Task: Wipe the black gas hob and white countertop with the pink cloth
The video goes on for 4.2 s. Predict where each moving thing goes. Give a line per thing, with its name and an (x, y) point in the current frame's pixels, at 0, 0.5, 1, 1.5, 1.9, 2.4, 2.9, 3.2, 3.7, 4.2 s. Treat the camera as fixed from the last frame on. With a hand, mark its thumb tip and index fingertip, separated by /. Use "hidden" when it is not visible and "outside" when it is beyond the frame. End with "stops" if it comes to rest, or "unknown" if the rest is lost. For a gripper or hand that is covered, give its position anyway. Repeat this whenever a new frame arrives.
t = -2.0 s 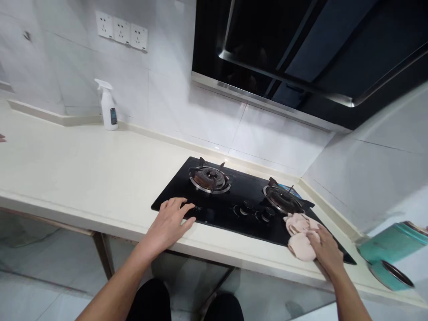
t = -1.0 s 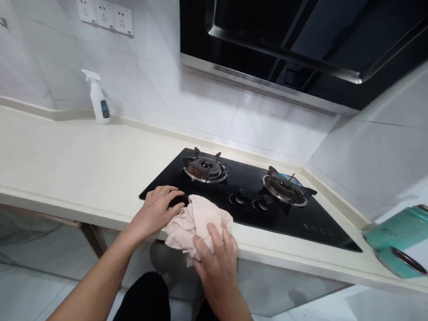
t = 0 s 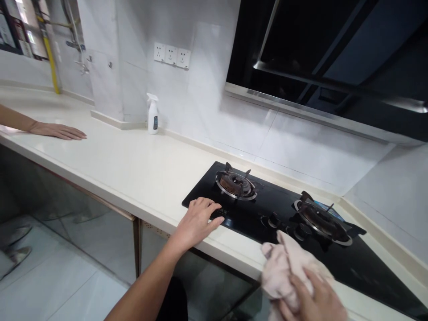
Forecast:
pink cloth: (289, 271) (217, 235) (267, 260) (318, 285) (240, 247) (242, 256) (268, 262) (261, 263) (172, 224) (183, 228)
left hand: (222, 218)/(222, 209) (219, 209)/(220, 208) (223, 217)/(223, 209) (222, 217)/(222, 209) (221, 216)/(220, 209) (223, 219)/(222, 209) (305, 303)/(299, 267) (286, 303)/(291, 268) (176, 241)/(183, 200) (192, 251)/(197, 212)
right hand: (276, 286)/(280, 274) (208, 254)/(206, 241) unknown

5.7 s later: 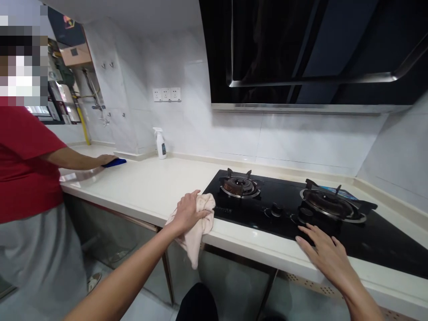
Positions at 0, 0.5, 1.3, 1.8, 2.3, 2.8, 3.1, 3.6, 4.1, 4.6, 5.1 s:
pink cloth: (195, 221) (214, 200) (251, 233) (256, 212) (257, 210) (255, 233) (281, 246) (300, 251) (237, 229) (210, 207) (212, 195)
left hand: (207, 210)/(198, 191) (226, 188)/(216, 182) (271, 225)/(266, 209) (266, 198)/(263, 191) (270, 199)/(264, 191) (273, 230)/(270, 214) (305, 245)/(300, 225) (327, 250)/(318, 232) (249, 225)/(252, 208) (219, 195)/(218, 187) (219, 184)/(216, 179)
right hand: (299, 239)/(298, 229) (298, 239)/(298, 229) (298, 238)/(298, 228) (300, 239)/(299, 230) (300, 239)/(298, 230) (298, 239)/(297, 229) (316, 231)/(309, 223) (321, 230)/(317, 223) (306, 239)/(307, 232) (230, 250)/(222, 234) (203, 241)/(190, 224)

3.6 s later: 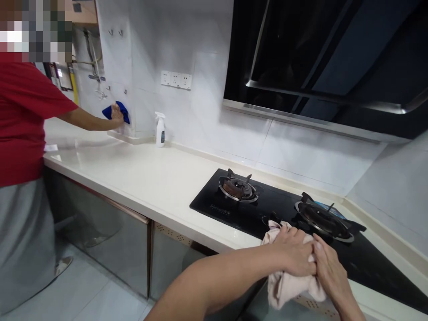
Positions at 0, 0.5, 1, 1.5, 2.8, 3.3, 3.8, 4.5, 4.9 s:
pink cloth: (292, 262) (232, 233) (206, 205) (208, 191) (181, 200) (206, 178) (178, 180) (162, 197) (188, 194)
left hand: (322, 266)/(313, 247) (248, 230)/(252, 214) (218, 195)/(217, 186) (218, 183)/(216, 177) (195, 191)/(196, 182) (214, 172)/(212, 167) (187, 173)/(186, 167) (176, 187)/(173, 178) (198, 185)/(196, 177)
right hand: (317, 245)/(312, 237) (299, 251)/(300, 244) (226, 254)/(219, 236) (197, 240)/(186, 221) (194, 241)/(190, 233) unknown

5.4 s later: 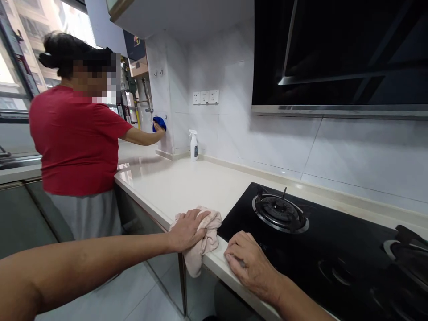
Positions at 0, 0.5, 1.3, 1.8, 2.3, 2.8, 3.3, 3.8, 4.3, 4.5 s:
pink cloth: (199, 235) (217, 229) (228, 254) (208, 237) (248, 274) (247, 279) (224, 252) (274, 297) outside outside
left hand: (202, 229)/(209, 213) (227, 210)/(227, 200) (247, 247)/(246, 223) (209, 233)/(208, 214) (259, 282)/(251, 245) (225, 279)/(224, 246) (192, 240)/(196, 228) (196, 241)/(198, 228) (200, 244)/(199, 228) (200, 244)/(200, 229)
right hand: (230, 256)/(228, 261) (244, 224)/(240, 228) (245, 228)/(241, 228) (244, 231)/(238, 227) (251, 225)/(247, 231) (225, 271)/(228, 247) (195, 244)/(200, 236) (244, 278)/(255, 275) outside outside

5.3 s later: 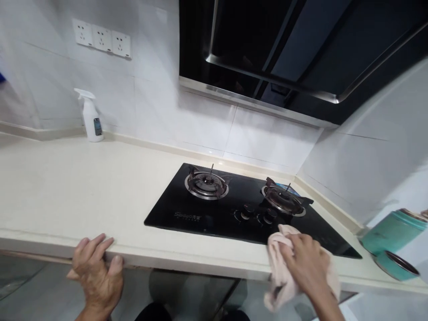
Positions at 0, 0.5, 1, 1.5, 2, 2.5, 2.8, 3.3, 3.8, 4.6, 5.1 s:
pink cloth: (298, 266) (181, 250) (246, 260) (315, 242) (319, 234) (291, 231) (287, 220) (290, 243) (269, 239) (223, 231) (193, 221)
left hand: (118, 255)/(116, 234) (115, 254)/(113, 237) (112, 256)/(113, 235) (178, 229)/(180, 224) (190, 230)/(188, 217) (190, 233)/(188, 217) (191, 230)/(188, 217) (190, 230)/(188, 217) (190, 232)/(189, 219) (194, 231)/(190, 214) (190, 224)/(179, 199)
right hand: (284, 244)/(285, 239) (155, 247)/(163, 237) (233, 249)/(225, 237) (310, 226)/(307, 222) (312, 218)/(312, 216) (277, 211)/(277, 211) (273, 202)/(275, 203) (280, 222)/(283, 223) (259, 220)/(259, 219) (212, 210)/(215, 210) (174, 202)/(177, 203)

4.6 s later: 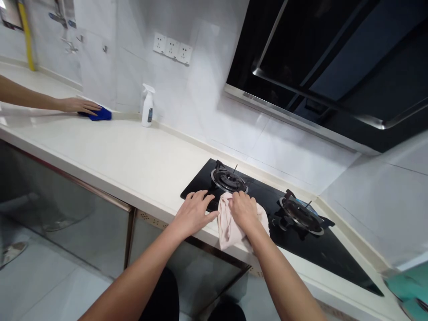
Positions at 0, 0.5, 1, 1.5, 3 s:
pink cloth: (239, 220) (214, 205) (208, 204) (254, 238) (250, 200)
left hand: (217, 211)/(214, 197) (216, 204)/(209, 182) (213, 200)/(208, 182) (215, 205)/(210, 195) (213, 209)/(211, 201)
right hand: (232, 200)/(234, 201) (203, 185)/(204, 187) (201, 189)/(201, 186) (251, 221)/(246, 216) (248, 200)/(252, 198)

